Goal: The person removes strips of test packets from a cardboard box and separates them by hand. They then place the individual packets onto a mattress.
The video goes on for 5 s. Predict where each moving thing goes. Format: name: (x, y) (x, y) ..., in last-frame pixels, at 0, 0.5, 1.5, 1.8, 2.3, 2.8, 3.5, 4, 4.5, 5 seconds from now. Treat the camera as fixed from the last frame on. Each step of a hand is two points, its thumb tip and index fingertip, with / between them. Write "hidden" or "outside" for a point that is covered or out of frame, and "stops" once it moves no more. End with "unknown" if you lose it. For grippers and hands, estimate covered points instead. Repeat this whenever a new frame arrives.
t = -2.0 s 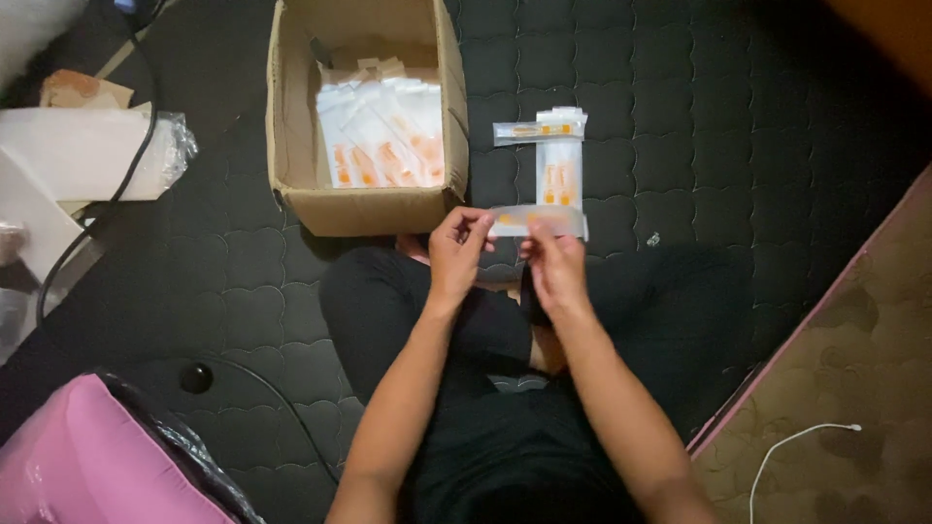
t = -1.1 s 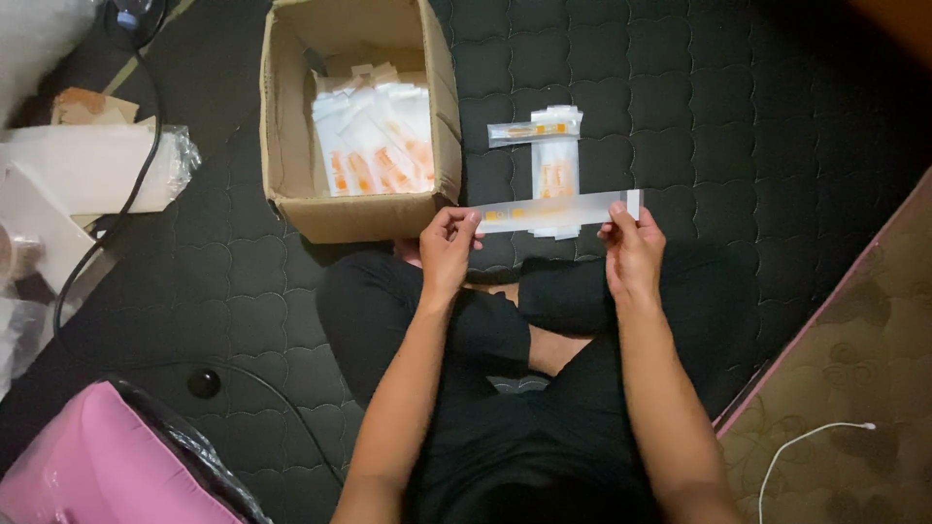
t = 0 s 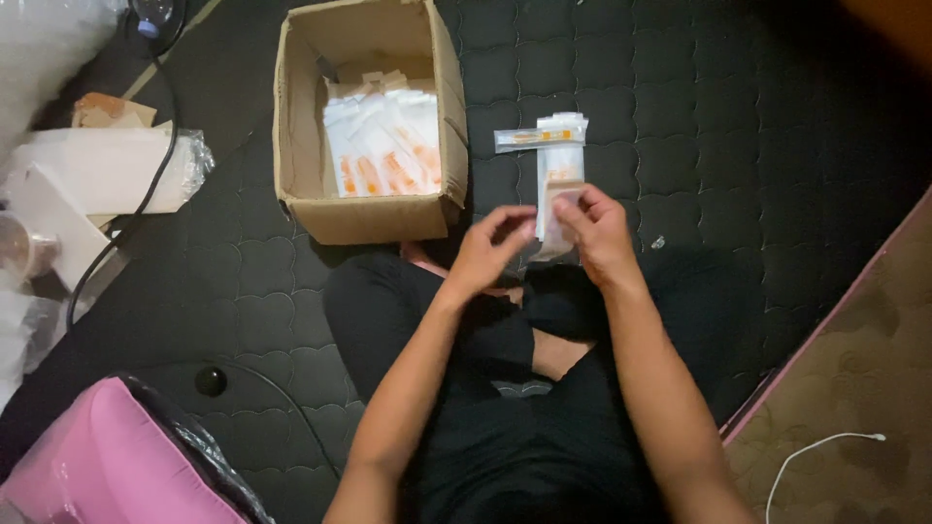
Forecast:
long translucent packet with orange print: (559, 227) (526, 237) (525, 245) (525, 245) (527, 246) (567, 234) (553, 225) stops
left hand: (534, 232)/(535, 213) (520, 166)/(517, 169) (523, 177)/(519, 178) (522, 177)/(519, 179) (520, 179)/(517, 182) (492, 229)/(490, 227) (484, 233)/(482, 237) (483, 222)/(485, 221) (483, 220)/(486, 219) (490, 221)/(492, 223)
right hand: (555, 201)/(559, 197) (524, 243)/(526, 243) (525, 319)/(523, 319) (523, 320)/(521, 319) (529, 320)/(528, 320) (643, 249)/(646, 250) (581, 218)/(585, 222) (621, 210)/(622, 214) (635, 212)/(625, 207) (534, 243)/(564, 202)

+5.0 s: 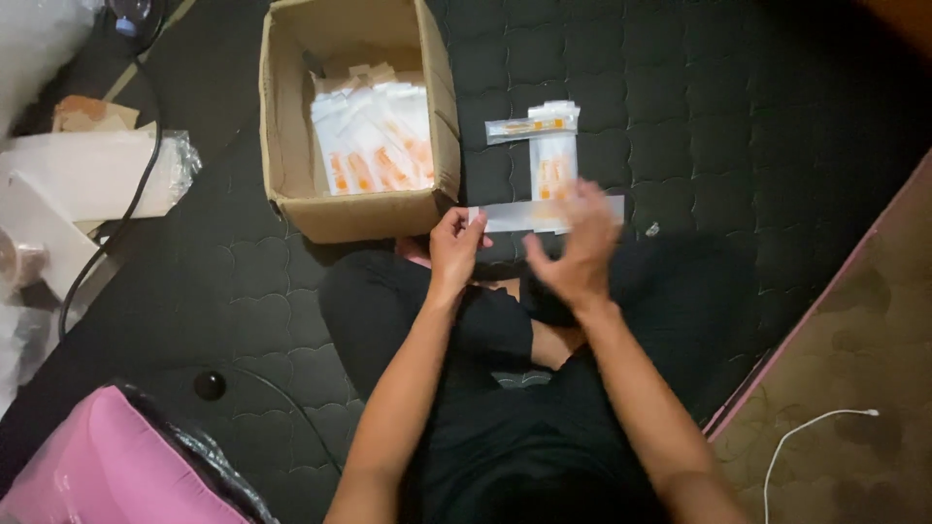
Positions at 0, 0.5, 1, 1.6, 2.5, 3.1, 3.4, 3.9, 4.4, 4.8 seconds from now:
long translucent packet with orange print: (545, 215) (571, 236) (531, 233) (513, 216) (517, 219) (508, 210) (524, 199) (545, 159) (530, 161) (532, 166)
short narrow clear packet with orange marks: (530, 128) (530, 128) (530, 128) (530, 128) (530, 128) (530, 128) (530, 128) (526, 115) (490, 66) (523, 121)
left hand: (482, 217)/(484, 219) (477, 207)/(487, 213) (548, 149)/(558, 156) (504, 139)/(524, 138) (511, 143)/(529, 140) (503, 138)/(518, 139) (512, 123)/(526, 120) (503, 128)/(507, 108) (484, 104)/(476, 94) (499, 118)/(499, 120)
right hand: (527, 236)/(553, 194) (504, 223)/(495, 213) (537, 190)/(536, 188) (524, 283)/(522, 278) (532, 286)/(531, 282) (529, 260)/(535, 246) (533, 191)/(533, 185) (555, 163)/(554, 159) (544, 155)/(545, 156) (538, 160)/(546, 161)

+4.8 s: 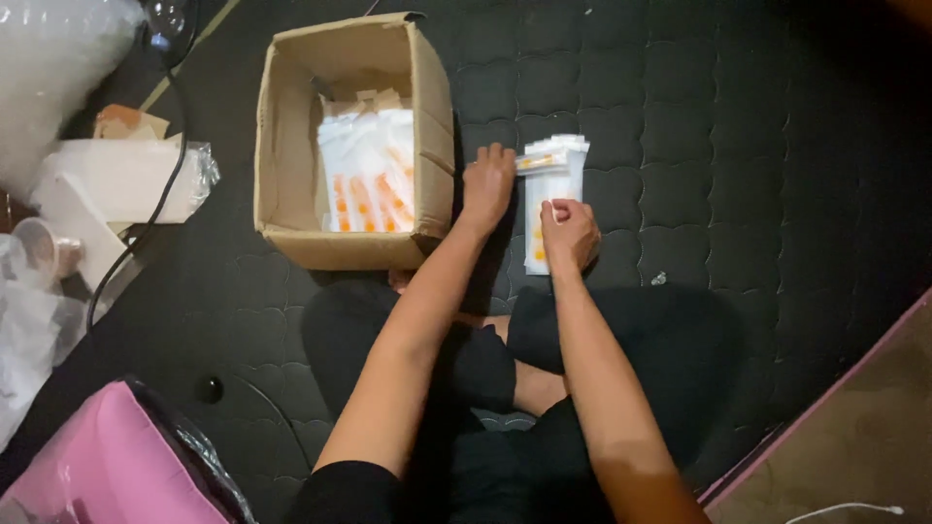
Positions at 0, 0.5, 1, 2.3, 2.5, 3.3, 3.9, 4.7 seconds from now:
long translucent packet with orange print: (540, 208) (544, 221) (502, 187) hidden hidden hidden hidden hidden
long translucent packet with orange print: hidden hidden hidden (297, 160) (345, 217) (501, 263) (510, 258) (546, 274)
left hand: (505, 160)/(504, 163) (458, 125)/(461, 123) (331, 117)/(338, 113) (284, 145)/(292, 148) (341, 203)/(345, 208) (433, 257)/(432, 256) (446, 255)/(445, 257) (478, 298)/(478, 292)
right hand: (545, 205)/(554, 206) (549, 207)/(557, 209) (339, 134)/(343, 136) (294, 157)/(303, 157) (358, 207)/(366, 208) (575, 273)/(573, 263) (585, 264)/(586, 253) (585, 258)/(591, 254)

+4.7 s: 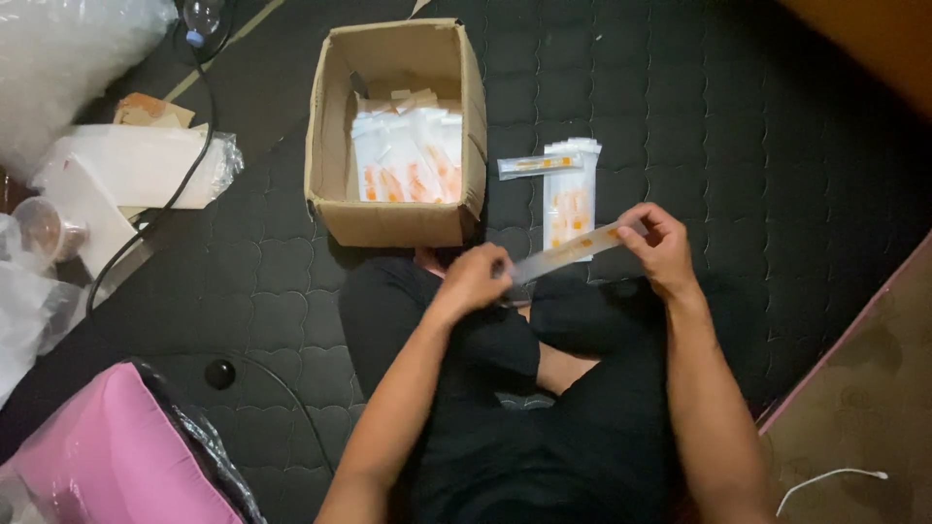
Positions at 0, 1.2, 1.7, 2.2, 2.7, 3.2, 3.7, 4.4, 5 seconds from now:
long translucent packet with orange print: (574, 250) (565, 227) (566, 230) (549, 244) (560, 247) (572, 240) (572, 240) (577, 238) (572, 207)
left hand: (507, 276)/(506, 270) (566, 289)/(565, 292) (565, 291)/(564, 291) (539, 247)/(534, 229) (509, 231)/(506, 230) (494, 226)/(493, 221) (496, 227)/(494, 224) (503, 230)/(503, 224) (494, 225)/(495, 219)
right hand: (612, 232)/(617, 229) (575, 163)/(578, 163) (579, 166)/(581, 166) (548, 215)/(549, 213) (546, 250)/(545, 240) (633, 248)/(634, 237) (634, 249)/(634, 239) (635, 241)/(635, 235) (595, 225)/(594, 200)

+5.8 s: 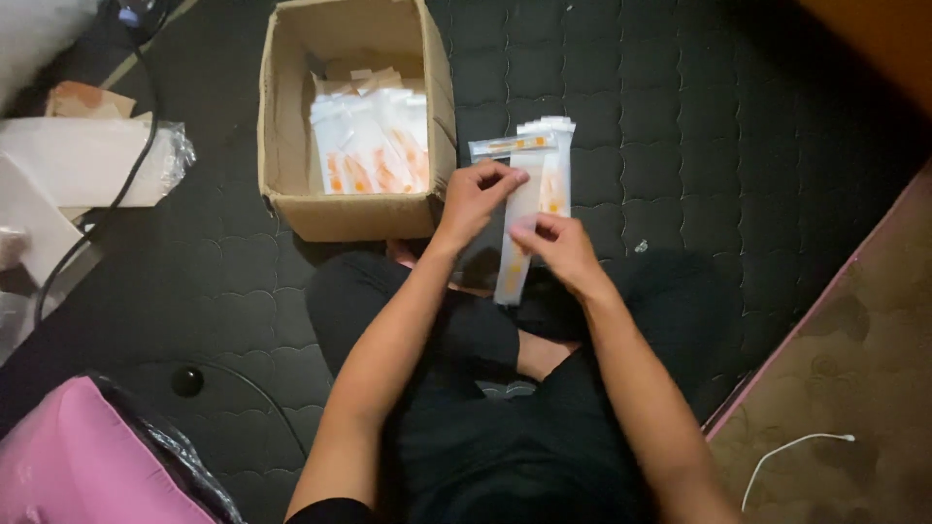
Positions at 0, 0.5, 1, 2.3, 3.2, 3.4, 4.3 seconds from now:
long translucent packet with orange print: (520, 227) (518, 237) (517, 239) (524, 245) (516, 253) (515, 253) (585, 235)
left hand: (521, 176)/(521, 179) (518, 178)/(515, 181) (516, 179)/(515, 182) (520, 190)/(523, 183) (514, 180)/(515, 182) (514, 180)/(515, 181) (515, 208)/(517, 201)
right hand: (513, 234)/(515, 233) (515, 315)/(513, 312) (519, 314)/(518, 310) (530, 201)/(515, 202) (526, 312)/(511, 313) (525, 314)/(509, 315) (637, 270)/(676, 263)

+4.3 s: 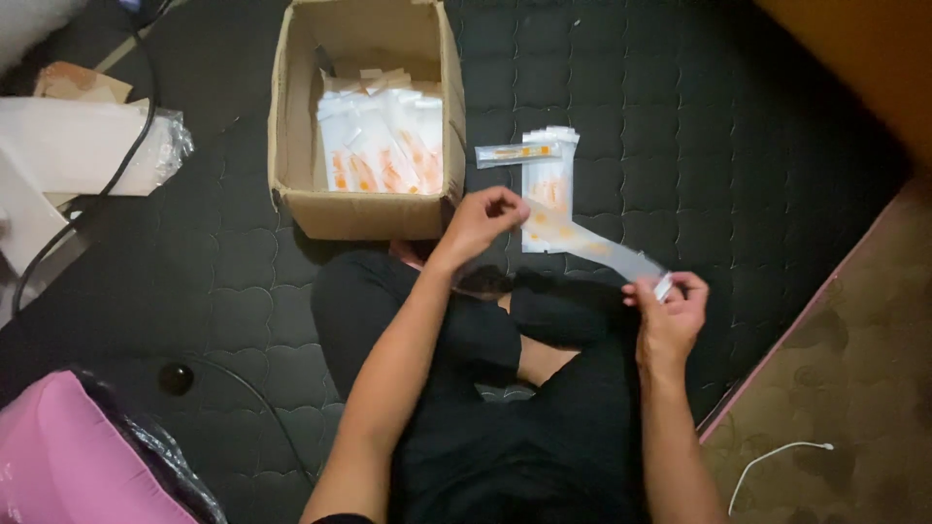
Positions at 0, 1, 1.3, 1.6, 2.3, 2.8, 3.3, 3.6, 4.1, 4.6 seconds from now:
long translucent packet with orange print: (590, 246) (565, 232) (564, 232) (559, 230) (570, 231) (542, 236) (521, 249) (518, 253) stops
left hand: (524, 216)/(525, 210) (491, 233)/(492, 232) (490, 232)/(491, 231) (487, 231)/(488, 230) (496, 253)/(497, 250) (524, 223)/(522, 216) (532, 178)/(527, 184) (525, 185)/(520, 190) stops
right hand: (638, 283)/(676, 277) (610, 224)/(615, 229) (609, 225)/(615, 228) (611, 227)/(612, 227) (626, 208)/(623, 211) (530, 224)/(530, 228) (514, 279)/(501, 277) (515, 329)/(502, 328) stops

